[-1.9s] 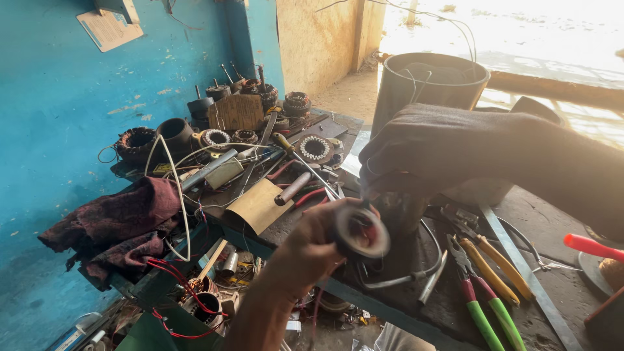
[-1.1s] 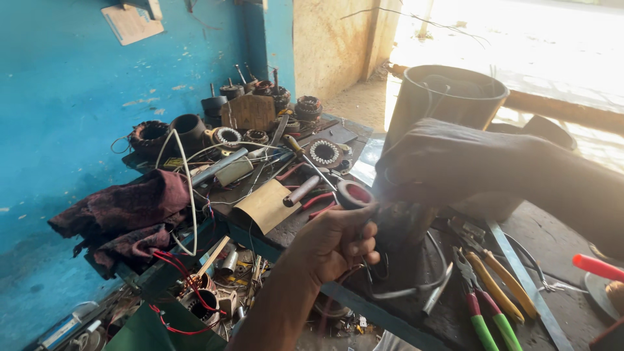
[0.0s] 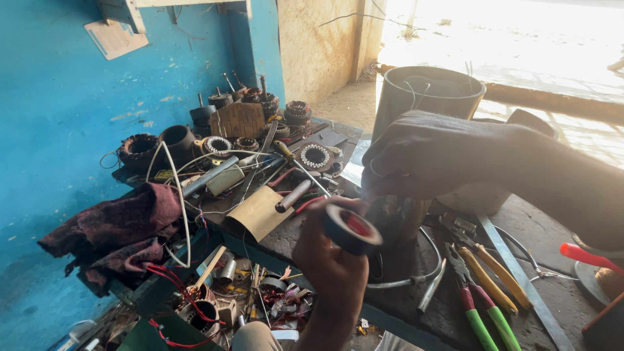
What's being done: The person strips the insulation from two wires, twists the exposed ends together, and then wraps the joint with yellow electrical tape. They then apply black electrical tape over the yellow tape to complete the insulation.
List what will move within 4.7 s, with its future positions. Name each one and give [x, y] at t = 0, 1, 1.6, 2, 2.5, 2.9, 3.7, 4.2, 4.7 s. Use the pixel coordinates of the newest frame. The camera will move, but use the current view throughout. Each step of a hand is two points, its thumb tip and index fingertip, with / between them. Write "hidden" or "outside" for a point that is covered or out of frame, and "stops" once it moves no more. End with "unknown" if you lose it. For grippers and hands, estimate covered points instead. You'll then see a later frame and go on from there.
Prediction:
black electrical tape roll: [352, 229] hidden hidden hidden hidden hidden hidden [540, 320] hidden
grey wire with black taped joint: [367, 195] [377, 199] [363, 208] [360, 218] [362, 216] [361, 225] [350, 218] [353, 215] [352, 198]
left hand: [364, 210]/[354, 203] [369, 215]/[365, 231] [351, 205]/[346, 213] [347, 211]/[357, 240] [353, 230]/[349, 227] [356, 230]/[366, 247] [338, 219]/[351, 243] [346, 243]/[355, 239] [291, 242]/[297, 242]
right hand: [394, 188]/[374, 187] [395, 214]/[396, 202] [347, 294]/[347, 280] [404, 207]/[387, 208] [364, 212]/[367, 217] [367, 217]/[367, 223] [460, 268]/[469, 258] [510, 311]/[527, 304] [484, 288]/[497, 278]

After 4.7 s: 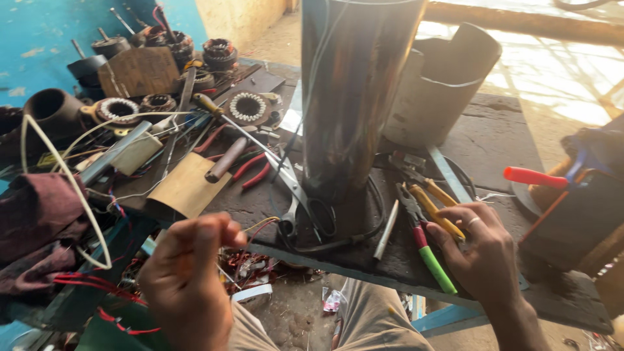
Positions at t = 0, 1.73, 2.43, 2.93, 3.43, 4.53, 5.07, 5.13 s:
yellow tape roll: hidden hidden hidden [198, 196] [323, 302] [308, 274] [301, 266] [302, 266]
left hand: [209, 227]/[219, 224] [141, 245]/[158, 243] [307, 147]/[306, 146] [203, 212]/[200, 202] [331, 335]/[300, 288] [296, 281]/[296, 255] [284, 268]/[281, 253] [283, 268]/[281, 254]

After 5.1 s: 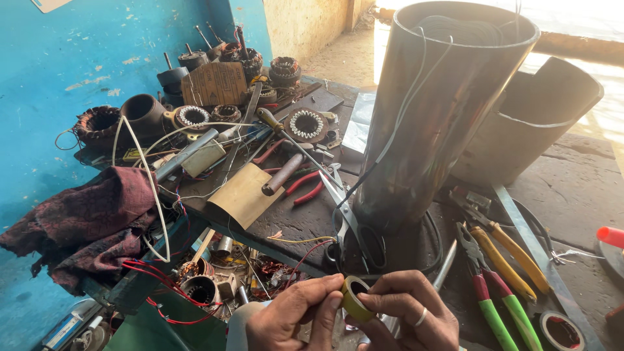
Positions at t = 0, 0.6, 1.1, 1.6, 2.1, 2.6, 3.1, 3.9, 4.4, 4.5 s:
yellow tape roll: [358, 299] [368, 294] outside outside [379, 327] [358, 259] [189, 292] [247, 309] [346, 312] [366, 298]
large black-handled scissors: [348, 214] [348, 214] [348, 214] [348, 214] [348, 214] [348, 214] [348, 214] [345, 207] [461, 291] [479, 302]
left hand: [337, 296]/[336, 281] [348, 291]/[347, 278] [317, 241]/[317, 244] [298, 218]/[312, 235] [356, 329]/[360, 295] [340, 278]/[337, 226] [186, 302]/[185, 258] [257, 326]/[245, 270] [349, 324]/[356, 252] [366, 313]/[379, 244]
right hand: [350, 319]/[366, 296] [357, 303]/[378, 291] outside/[382, 313] outside/[442, 345] outside/[377, 332] [533, 291]/[543, 271] [486, 258]/[488, 238] [359, 244]/[359, 224] [468, 309]/[451, 294] [467, 315]/[451, 300]

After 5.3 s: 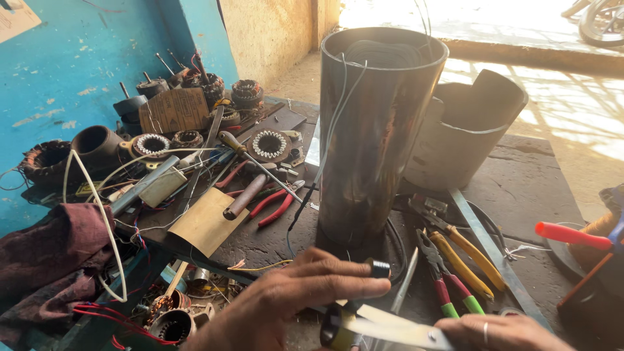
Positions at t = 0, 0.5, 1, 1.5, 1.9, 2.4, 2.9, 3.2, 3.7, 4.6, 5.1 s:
yellow tape roll: [337, 329] [333, 264] [388, 315] [355, 283] [333, 262] stops
large black-handled scissors: [429, 336] [476, 272] [467, 263] [466, 277] stops
strip of yellow-backed black tape: hidden hidden [426, 268] [440, 260] [397, 295] [343, 302] [335, 340] [344, 324] outside outside outside
left hand: outside/[382, 282] [333, 263]/[355, 212] [378, 313]/[423, 281] [353, 276]/[373, 267] [370, 290]/[382, 288] [335, 328]/[332, 298] outside/[318, 319] outside/[315, 318] outside/[320, 349] outside [333, 350]/outside
right hand: [469, 340]/[444, 320] [513, 318]/[489, 259] [463, 289]/[450, 245] [445, 263]/[442, 252] [413, 284]/[413, 273] [363, 324]/[364, 295] outside/[331, 333] [354, 328]/[346, 321] outside outside/[346, 350] outside/[344, 349]

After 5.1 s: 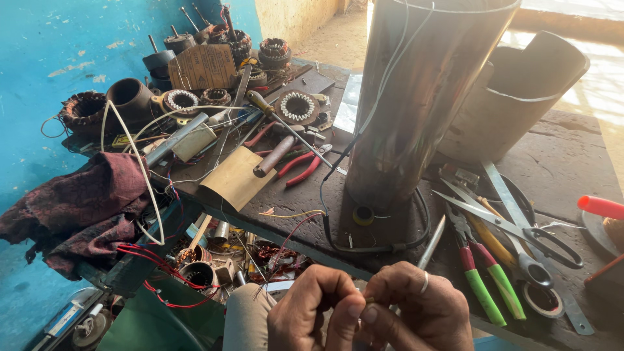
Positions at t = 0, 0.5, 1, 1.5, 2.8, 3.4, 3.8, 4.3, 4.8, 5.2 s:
strip of yellow-backed black tape: [362, 317] [373, 298] [375, 308] [373, 324] [379, 302] [362, 185] [337, 170] [339, 185] [343, 217] [360, 216]
left hand: [363, 295]/[348, 298] [347, 291]/[356, 299] [364, 309]/[358, 308] [357, 321]/[357, 319] [372, 303]/[361, 309] [359, 194]/[354, 187] [336, 175]/[331, 166] [339, 188]/[334, 174] [322, 197]/[319, 197] [355, 201]/[343, 175]
right hand: [364, 306]/[370, 296] [376, 303]/[378, 297] [381, 309]/[381, 303] [387, 322]/[384, 320] [389, 305]/[378, 306] [375, 185]/[362, 195] [343, 169]/[336, 167] [344, 180]/[342, 174] [378, 177]/[315, 177] [353, 224]/[339, 214]

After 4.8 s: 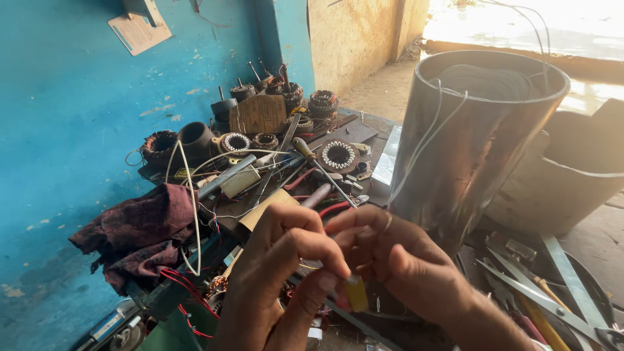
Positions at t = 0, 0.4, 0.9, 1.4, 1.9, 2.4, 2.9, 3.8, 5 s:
strip of yellow-backed black tape: [356, 292] [374, 293] [367, 236] [376, 231] [387, 239] [388, 247] [419, 238] [426, 248] [417, 256]
left hand: [338, 268]/[336, 268] [365, 284]/[359, 252] [378, 236]/[348, 237] [361, 221]/[353, 220] [375, 232]/[369, 226] [380, 242]/[378, 236] [381, 242]/[374, 237] [374, 232]/[366, 237] [363, 249]/[370, 260]
right hand: [396, 256]/[338, 242] [369, 298]/[358, 282] [375, 225]/[382, 216] [388, 235]/[376, 203] [408, 233]/[386, 224] [399, 248]/[392, 249] [390, 247]/[398, 234] [387, 251]/[399, 237] [393, 267]/[397, 261]

